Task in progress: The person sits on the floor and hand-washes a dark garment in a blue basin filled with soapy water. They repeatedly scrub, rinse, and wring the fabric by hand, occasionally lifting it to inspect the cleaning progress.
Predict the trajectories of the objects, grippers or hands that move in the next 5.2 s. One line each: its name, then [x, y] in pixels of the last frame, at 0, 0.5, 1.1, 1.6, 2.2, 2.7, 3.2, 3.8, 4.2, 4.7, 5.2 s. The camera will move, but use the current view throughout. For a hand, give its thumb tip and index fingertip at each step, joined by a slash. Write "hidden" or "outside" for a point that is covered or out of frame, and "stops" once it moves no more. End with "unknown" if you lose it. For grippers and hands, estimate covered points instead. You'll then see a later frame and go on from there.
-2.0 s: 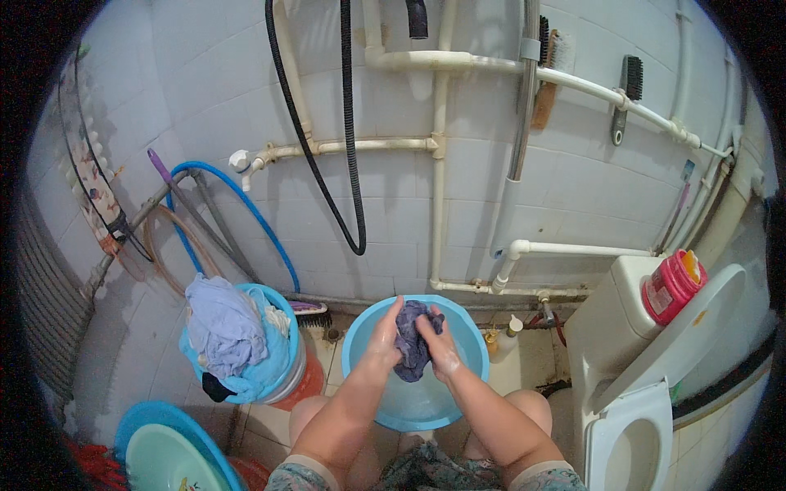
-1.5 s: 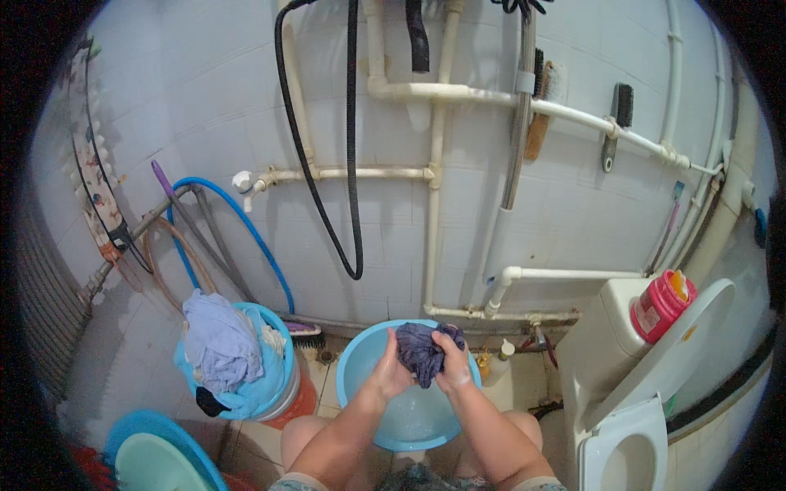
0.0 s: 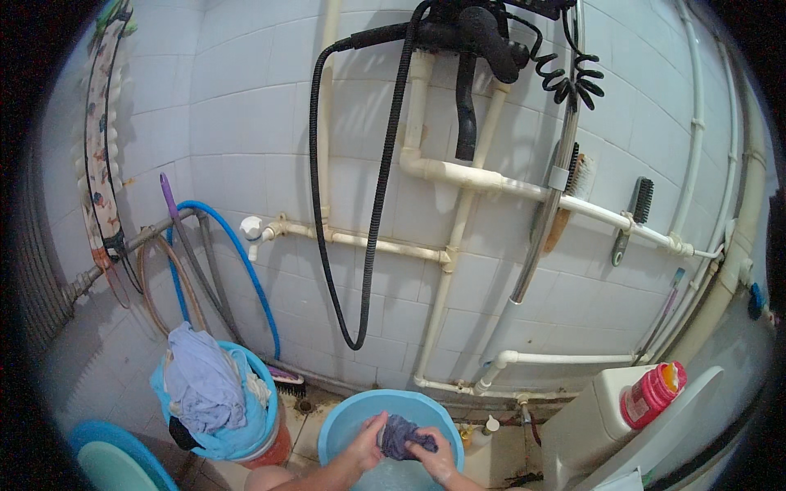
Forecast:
dark purple garment: [402, 438] [400, 449] [394, 454] [386, 451] [394, 471] [400, 460] [401, 440] [408, 448] [400, 461] [426, 467] [404, 483]
left hand: [381, 414]/[395, 419] [384, 421]/[393, 425] [386, 432]/[394, 435] [370, 419]/[382, 426] [384, 444]/[397, 444] [384, 431]/[394, 436] [386, 408]/[400, 417] [401, 416]/[418, 420] [367, 421]/[384, 432] [414, 446]/[422, 443] [393, 437]/[405, 444]
right hand: [409, 442]/[417, 435] [406, 435]/[410, 427] [389, 440]/[399, 440] [387, 444]/[390, 441] [386, 444]/[391, 443] [407, 435]/[401, 432] [393, 447]/[406, 442] [412, 423]/[417, 424] [416, 445]/[418, 436] [426, 453]/[437, 439] [408, 446]/[415, 446]

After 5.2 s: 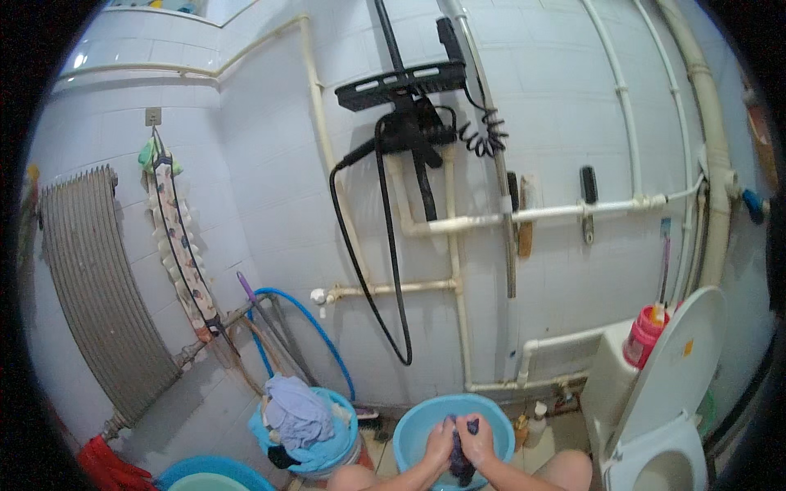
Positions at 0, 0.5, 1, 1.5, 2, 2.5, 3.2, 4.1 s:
dark purple garment: [461, 454] [449, 438] [472, 446] [470, 428] [446, 438] [461, 434] [453, 430] [453, 447]
left hand: [447, 419]/[458, 424] [446, 398]/[454, 407] [458, 417]/[467, 419] [443, 406]/[458, 404] [443, 417]/[462, 417] [439, 416]/[457, 416] [453, 424]/[469, 424] [446, 425]/[457, 429]
right hand: [456, 420]/[463, 422] [431, 437]/[440, 435] [483, 406]/[476, 413] [492, 404]/[481, 404] [435, 442]/[443, 435] [470, 422]/[457, 425] [449, 422]/[455, 422] [450, 440]/[455, 441]

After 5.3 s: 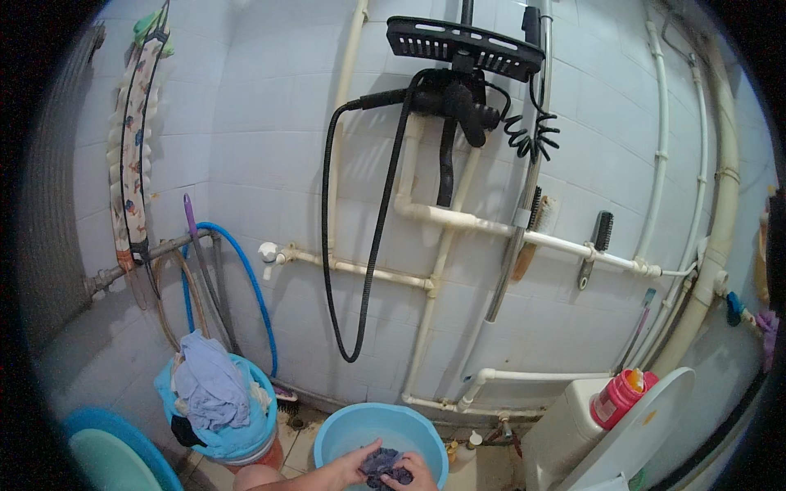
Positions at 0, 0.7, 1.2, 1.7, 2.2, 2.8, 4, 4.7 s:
dark purple garment: [383, 466] [380, 478] [396, 453] [389, 453] [394, 446] [387, 450] [376, 450] [393, 456]
left hand: [379, 442]/[389, 452] [377, 447]/[386, 454] [379, 422]/[387, 427] [363, 428]/[392, 435] [377, 428]/[386, 431] [376, 429]/[394, 439] [372, 427]/[389, 432] [380, 427]/[393, 438]
right hand: [387, 476]/[397, 463] [380, 474]/[384, 465] [415, 429]/[411, 429] [412, 442]/[400, 442] [415, 441]/[414, 433] [390, 454]/[397, 441] [378, 454]/[377, 439] [402, 449]/[394, 446]

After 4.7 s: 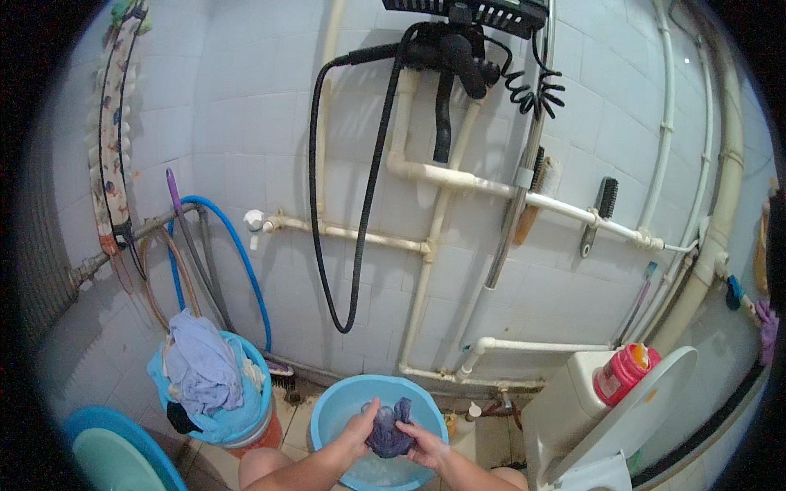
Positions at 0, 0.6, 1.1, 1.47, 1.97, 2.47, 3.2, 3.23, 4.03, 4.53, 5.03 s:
dark purple garment: [389, 431] [394, 431] [387, 413] [396, 428] [381, 423] [387, 425] [392, 433] [389, 433] [396, 417] [385, 407] [376, 419]
left hand: [374, 401]/[388, 412] [371, 401]/[384, 409] [357, 379]/[376, 388] [382, 398]/[393, 412] [370, 407]/[376, 414] [360, 386]/[373, 391] [379, 410]/[386, 415] [378, 409]/[385, 414] [379, 398]/[393, 397] [364, 384]/[378, 385] [371, 397]/[380, 407]
right hand: [398, 424]/[390, 420] [397, 405]/[398, 410] [408, 407]/[391, 409] [365, 443]/[375, 436] [376, 416]/[384, 413] [413, 401]/[392, 405] [395, 407]/[400, 409] [392, 410]/[396, 411] [414, 404]/[386, 404] [411, 402]/[389, 401] [361, 437]/[370, 432]

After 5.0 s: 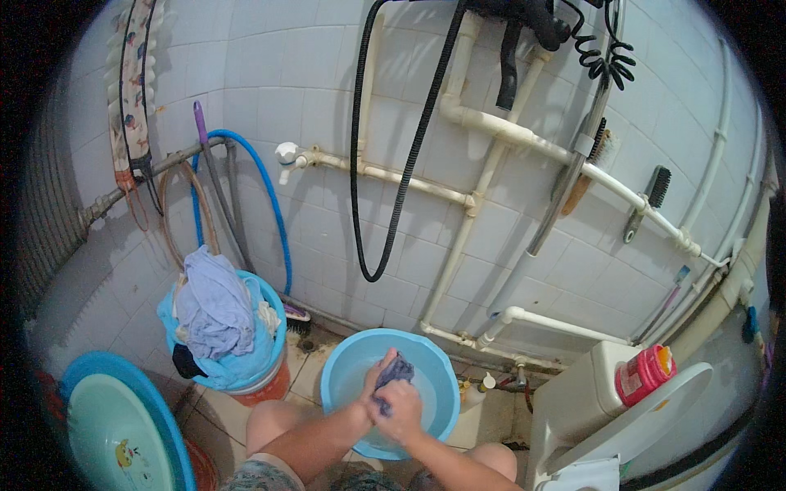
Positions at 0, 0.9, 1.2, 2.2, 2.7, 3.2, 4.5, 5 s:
dark purple garment: [393, 379] [411, 372] [396, 372] [401, 367] [389, 374] [401, 381] [439, 373] [383, 367]
left hand: [391, 355]/[399, 367] [394, 347]/[407, 349] [388, 351]/[407, 362] [390, 345]/[405, 348] [392, 348]/[399, 357] [392, 359]/[403, 363] [395, 357]/[409, 369] [378, 343]/[386, 351]
right hand: [374, 397]/[385, 393] [432, 363]/[421, 362] [389, 397]/[393, 377] [420, 364]/[404, 360] [375, 392]/[388, 392] [405, 369]/[412, 369] [467, 355]/[463, 351] [385, 388]/[392, 381]

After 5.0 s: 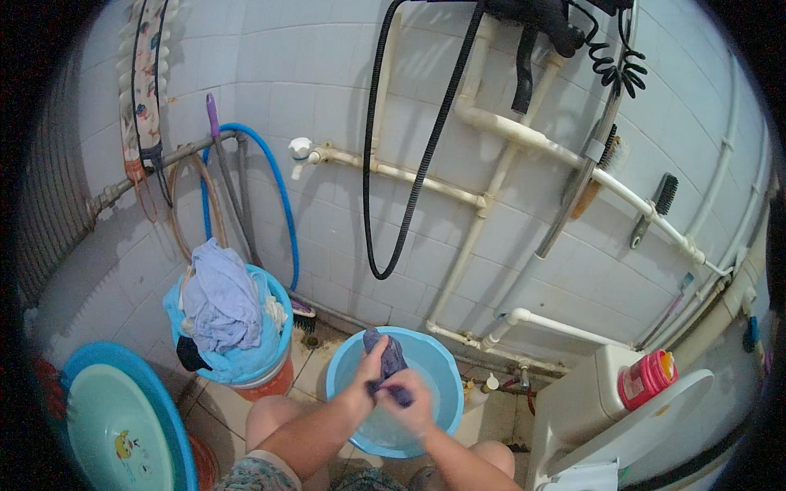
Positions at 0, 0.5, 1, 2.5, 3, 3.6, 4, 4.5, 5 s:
dark purple garment: [389, 365] [399, 382] [408, 380] [419, 369] [424, 372] [409, 367] [408, 379] [419, 364] [410, 386]
left hand: [385, 340]/[392, 348] [397, 359]/[402, 364] [400, 341]/[413, 352] [406, 345]/[416, 346] [416, 358]/[405, 346] [395, 356]/[409, 362] [397, 360]/[405, 361] [399, 344]/[407, 349] [403, 365]/[409, 368]
right hand: [391, 385]/[398, 378] [403, 368]/[415, 364] [439, 362]/[403, 363] [469, 355]/[438, 348] [446, 357]/[445, 355] [397, 374]/[403, 376] [415, 362]/[416, 367] [435, 360]/[434, 350] [409, 366]/[417, 365]

